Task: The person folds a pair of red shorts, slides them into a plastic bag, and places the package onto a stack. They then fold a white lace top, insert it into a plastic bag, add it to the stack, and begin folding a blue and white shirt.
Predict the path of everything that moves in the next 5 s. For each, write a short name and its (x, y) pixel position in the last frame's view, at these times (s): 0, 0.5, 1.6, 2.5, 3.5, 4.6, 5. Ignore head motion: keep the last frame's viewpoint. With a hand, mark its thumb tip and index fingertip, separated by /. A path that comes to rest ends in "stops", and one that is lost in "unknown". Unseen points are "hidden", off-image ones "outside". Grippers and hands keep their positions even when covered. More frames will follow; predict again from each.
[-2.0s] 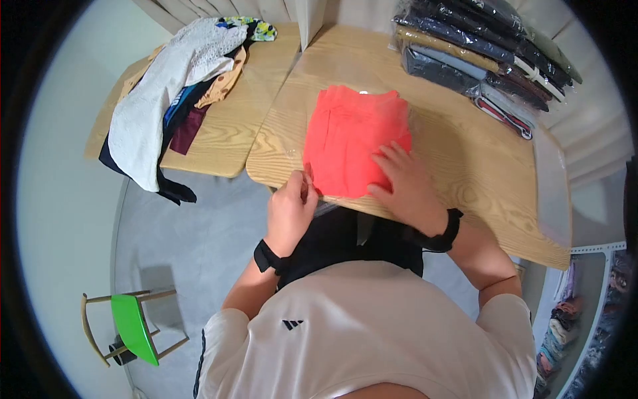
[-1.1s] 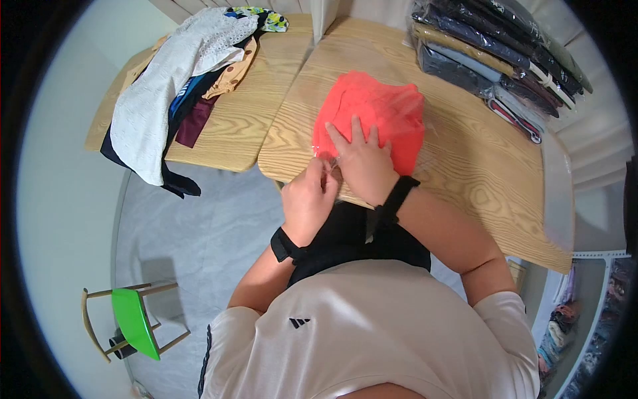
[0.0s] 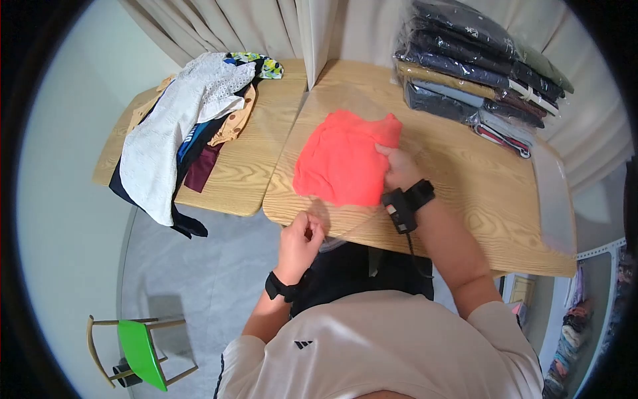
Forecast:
red shorts: (345, 160) (319, 131) (326, 130) (376, 157) (391, 169) (382, 184) (381, 181)
clear plastic bag: (345, 164) (330, 161) (345, 175) (378, 198) (390, 188) (389, 188) (385, 183)
left hand: (320, 224)/(314, 226) (314, 237)/(309, 238) (266, 216)/(269, 214) (324, 182)/(322, 193) (316, 208)/(321, 212) (310, 200)/(311, 215) (378, 207)/(389, 179)
right hand: (370, 142)/(357, 144) (335, 131)/(330, 132) (376, 258)/(367, 262) (437, 188)/(438, 194) (454, 215)/(445, 210) (385, 210)/(394, 186) (382, 209)/(392, 185)

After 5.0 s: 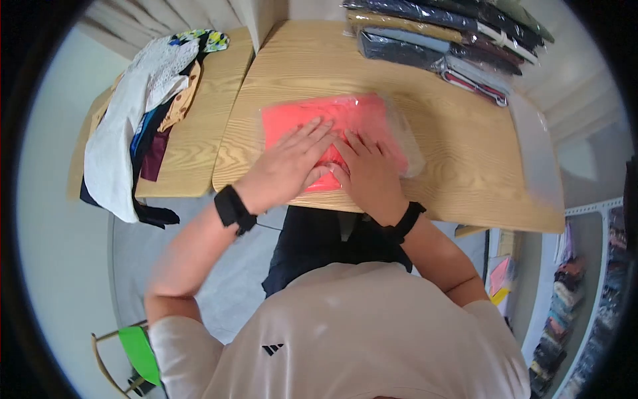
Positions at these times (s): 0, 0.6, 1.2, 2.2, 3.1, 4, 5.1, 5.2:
red shorts: (334, 135) (334, 135) (334, 135) (334, 135) (334, 135) (328, 141) (347, 146) (349, 145)
left hand: (324, 166)/(333, 133) (318, 179)/(323, 141) (316, 178)/(322, 139) (318, 171)/(329, 137) (289, 186)/(305, 153) (238, 141)/(243, 145) (283, 160)/(277, 163) (289, 157)/(284, 162)
right hand: (334, 168)/(342, 140) (345, 164)/(345, 137) (346, 163)/(346, 137) (347, 153)/(347, 128) (390, 183)/(385, 151) (387, 169)/(384, 123) (418, 167)/(433, 149) (413, 185)/(414, 174)

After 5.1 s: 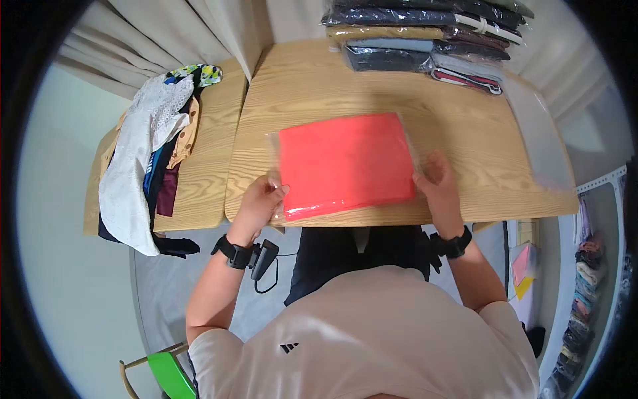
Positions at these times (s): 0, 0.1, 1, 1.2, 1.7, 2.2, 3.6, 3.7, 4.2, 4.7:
red shorts: (345, 165) (346, 163) (404, 153) (479, 109) outside outside stops
clear plastic bag: (345, 165) (346, 163) (399, 156) (475, 111) outside outside stops
white lace top: (137, 153) (137, 153) (137, 153) (137, 153) (137, 153) (137, 153) (137, 153) (133, 162) (133, 162) (242, 172)
left hand: (287, 186)/(282, 189) (292, 183)/(288, 187) (291, 184)/(300, 197) (291, 183)/(291, 197) (292, 181)/(290, 187) (289, 185)/(290, 188) (164, 139)/(159, 132) (167, 130)/(160, 125) (197, 88)/(207, 71) (347, 245)/(371, 228)
right hand: (417, 174)/(430, 153) (413, 194)/(413, 182) (439, 157)/(421, 143) (527, 121)/(507, 105) unknown

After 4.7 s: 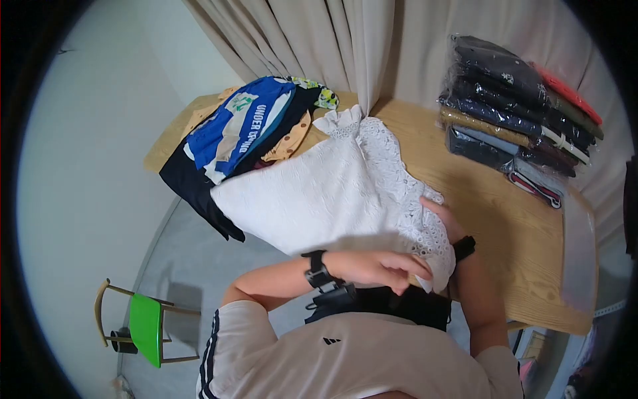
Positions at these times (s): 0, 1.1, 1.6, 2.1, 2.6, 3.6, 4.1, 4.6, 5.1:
white lace top: (334, 198) hidden (423, 237) (414, 239) (429, 216) (421, 233) (424, 229) stops
right hand: (429, 191)/(411, 190) (540, 272)/(545, 261) (465, 183)/(478, 163) (482, 187)/(488, 186) (547, 180)/(543, 182) (521, 196)/(522, 197) (528, 236)/(532, 217) (498, 267)/(501, 240) (540, 274)/(543, 264)

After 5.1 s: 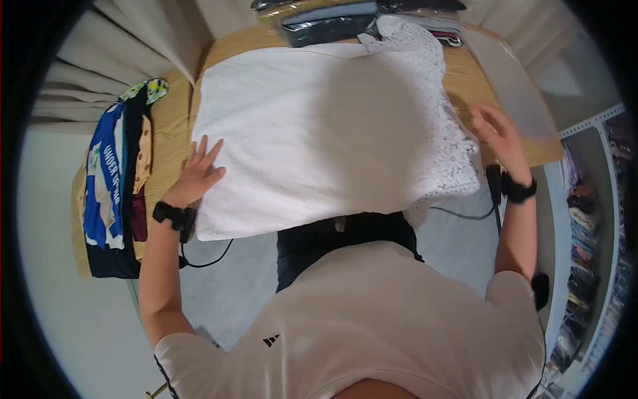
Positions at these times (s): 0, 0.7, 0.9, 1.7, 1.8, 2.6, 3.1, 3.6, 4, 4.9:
white lace top: (329, 135) (324, 132) (322, 132) (317, 138) (319, 140) (324, 120) (337, 123) (331, 131) (330, 128) (315, 134)
right hand: (475, 122)/(473, 110) (445, 197)/(439, 184) (449, 198)/(441, 189) (487, 182)/(473, 171) (482, 172)/(468, 160) (448, 106)/(431, 102) (473, 122)/(477, 118) (470, 144)/(472, 128) (430, 102)/(431, 95) (379, 49)/(359, 48)

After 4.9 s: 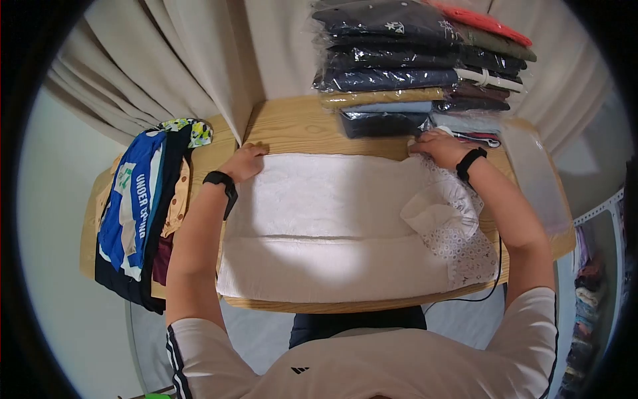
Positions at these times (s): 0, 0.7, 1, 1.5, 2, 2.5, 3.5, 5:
white lace top: (354, 227) (360, 230) (357, 250) (366, 252) (362, 252) (362, 252) (348, 247) (352, 252)
left hand: (258, 163)/(263, 151) (231, 177)/(229, 167) (229, 244)/(232, 238) (224, 241)/(227, 234) (245, 261)/(252, 237) (242, 257)/(247, 229) (228, 247)/(222, 255) (246, 264)/(233, 257)
right hand: (430, 154)/(411, 151) (477, 159)/(473, 146) (482, 242)/(478, 234) (511, 213)/(508, 203) (461, 243)/(454, 221) (442, 248)/(440, 212) (410, 278)/(416, 252) (418, 280)/(419, 253)

